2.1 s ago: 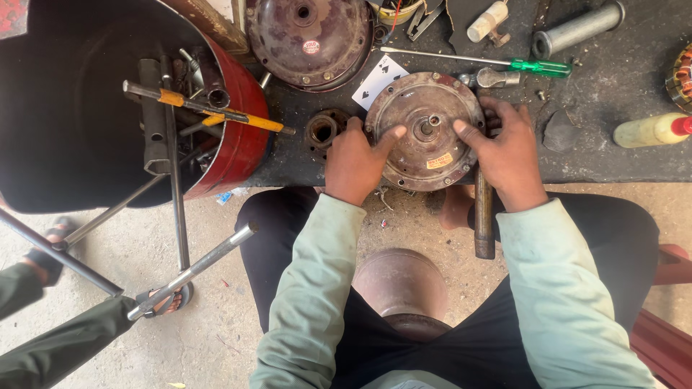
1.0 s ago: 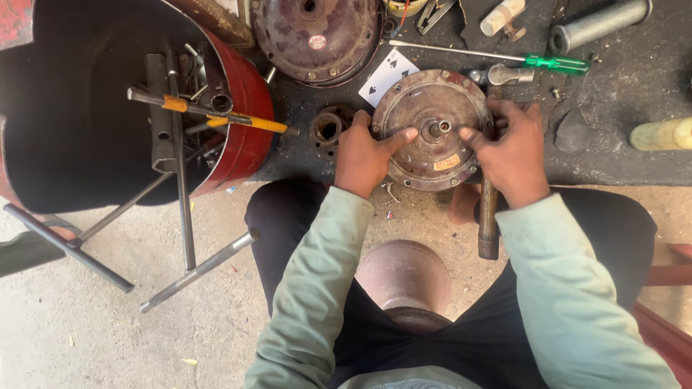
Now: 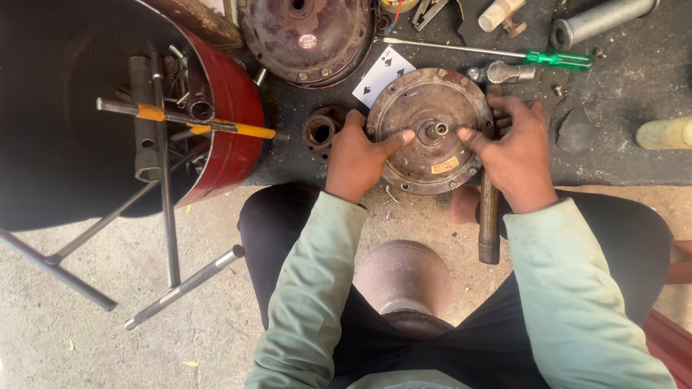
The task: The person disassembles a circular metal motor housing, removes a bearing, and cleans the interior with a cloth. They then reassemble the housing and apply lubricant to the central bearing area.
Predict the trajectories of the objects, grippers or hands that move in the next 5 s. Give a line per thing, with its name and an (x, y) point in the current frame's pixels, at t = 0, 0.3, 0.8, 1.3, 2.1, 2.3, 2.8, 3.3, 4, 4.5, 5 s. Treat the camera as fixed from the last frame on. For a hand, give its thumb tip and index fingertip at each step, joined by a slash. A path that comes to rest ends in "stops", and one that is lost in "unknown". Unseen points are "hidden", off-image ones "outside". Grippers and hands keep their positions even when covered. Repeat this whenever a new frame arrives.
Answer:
left hand: (411, 135)/(374, 129) (411, 132)/(372, 128) (441, 152)/(428, 73) (439, 163)/(425, 80) (436, 168)/(429, 83) (438, 165)/(427, 84) (430, 145)/(426, 85) (432, 146)/(425, 84) (434, 141)/(425, 85) (449, 170)/(422, 81) (451, 167)/(408, 84)
right hand: (459, 133)/(488, 103) (466, 127)/(497, 89) (430, 138)/(428, 111) (429, 133)/(430, 116) (428, 137)/(436, 121) (425, 139)/(436, 121) (397, 119)/(427, 148) (396, 126)/(424, 149) (404, 114)/(431, 148) (446, 108)/(445, 106) (496, 136)/(498, 106)

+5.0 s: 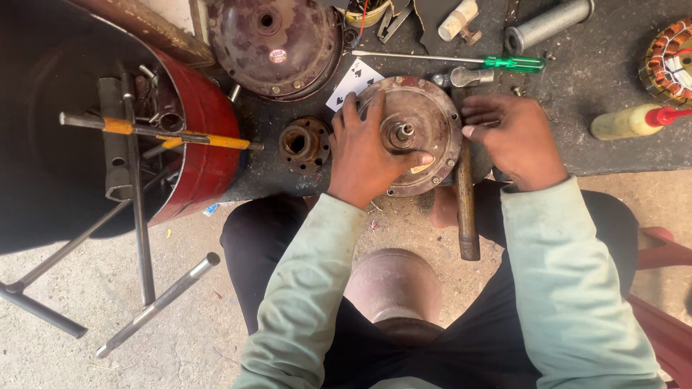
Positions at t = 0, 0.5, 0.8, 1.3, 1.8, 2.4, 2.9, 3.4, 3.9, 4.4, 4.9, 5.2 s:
left hand: (428, 165)/(378, 89) (428, 162)/(372, 91) (429, 163)/(373, 91) (430, 163)/(371, 93) (421, 161)/(364, 88) (416, 163)/(370, 99) (434, 156)/(387, 81) (441, 159)/(394, 80) stops
right hand: (467, 132)/(465, 104) (462, 134)/(462, 107) (456, 136)/(458, 110) (456, 137)/(459, 114) (457, 135)/(461, 115) (532, 115)/(531, 107) (506, 109)/(520, 107) (416, 213)/(414, 198) (405, 204)/(398, 189) stops

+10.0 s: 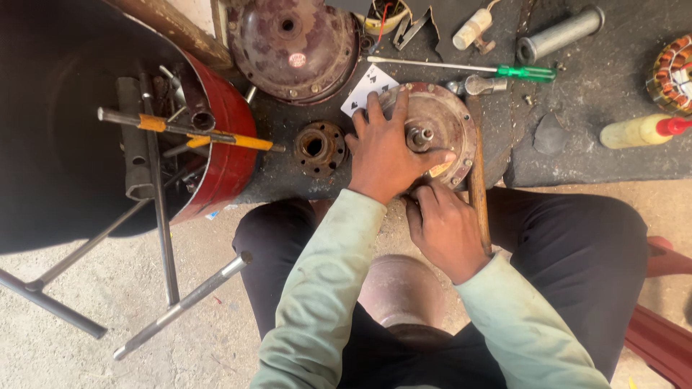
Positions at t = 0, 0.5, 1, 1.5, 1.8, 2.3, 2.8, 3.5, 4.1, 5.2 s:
round metal motor housing with shaft and orange sticker: (417, 139) (418, 141) (418, 144) (419, 150) (417, 151) (419, 152) (420, 153) (419, 150) (423, 146) (417, 140)
left hand: (450, 162)/(401, 91) (390, 121)/(372, 119) (420, 126)/(379, 114) (419, 132)/(389, 118) (417, 132)/(390, 117) (427, 133)/(386, 122) (427, 131)/(383, 113) (428, 130)/(383, 123) (429, 125)/(382, 120) (413, 143)/(363, 91)
right hand: (408, 204)/(417, 199) (453, 142)/(465, 101) (437, 146)/(453, 91) (439, 143)/(448, 91) (437, 142)/(438, 100) (440, 145)/(448, 97) (440, 148)/(450, 104) (441, 143)/(451, 92) (435, 151)/(424, 134) (451, 118)/(480, 84)

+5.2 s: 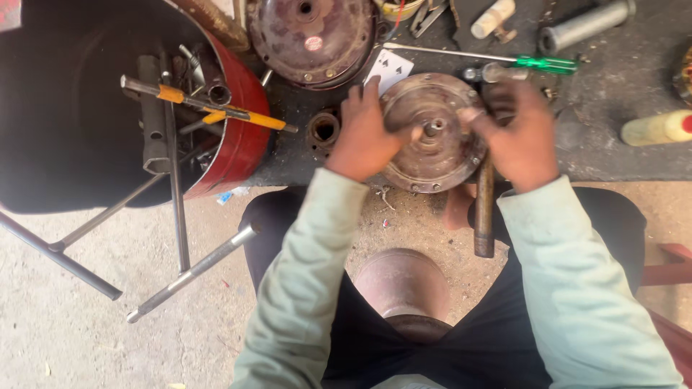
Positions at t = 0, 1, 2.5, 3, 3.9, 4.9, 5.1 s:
round metal motor housing with shaft and orange sticker: (429, 132) (428, 138) (414, 113) (389, 105) (392, 107) (425, 130) (424, 138)
ball-peen hammer with wooden handle: (487, 164) (487, 164) (569, 155) (505, 181) (469, 186) (544, 178) (547, 179)
left hand: (425, 134)/(378, 80) (430, 177)/(427, 70) (391, 76)/(410, 64) (383, 73)/(436, 61) (405, 85)/(434, 67) (432, 104)/(411, 73) (444, 123)/(423, 82)
right hand: (465, 111)/(497, 77) (438, 145)/(444, 101) (511, 185)/(516, 182) (491, 181)/(485, 155) (464, 179)/(457, 172) (586, 146)/(554, 148) (587, 144)/(558, 147)

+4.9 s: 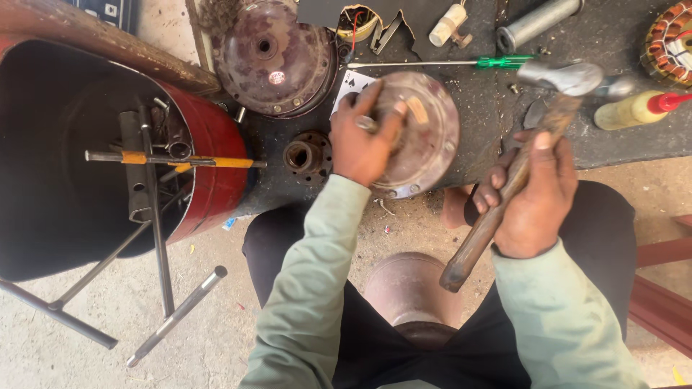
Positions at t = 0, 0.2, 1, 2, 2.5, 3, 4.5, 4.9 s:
ball-peen hammer with wooden handle: (519, 171) (522, 172) (482, 181) (477, 182) (474, 178) (483, 174) (471, 166) (471, 166)
left hand: (403, 111)/(380, 82) (419, 127)/(392, 90) (403, 146)/(410, 126) (450, 106)/(436, 125) (454, 114)/(442, 126) (361, 190)/(360, 188) (369, 162)/(363, 148) (366, 162)/(364, 148)
right hand: (551, 136)/(523, 141) (551, 135)/(526, 139) (463, 160)/(490, 141) (456, 157)/(485, 143) (453, 156)/(487, 139) (471, 138)/(491, 129) (378, 123)/(394, 129) (481, 134)/(477, 123)

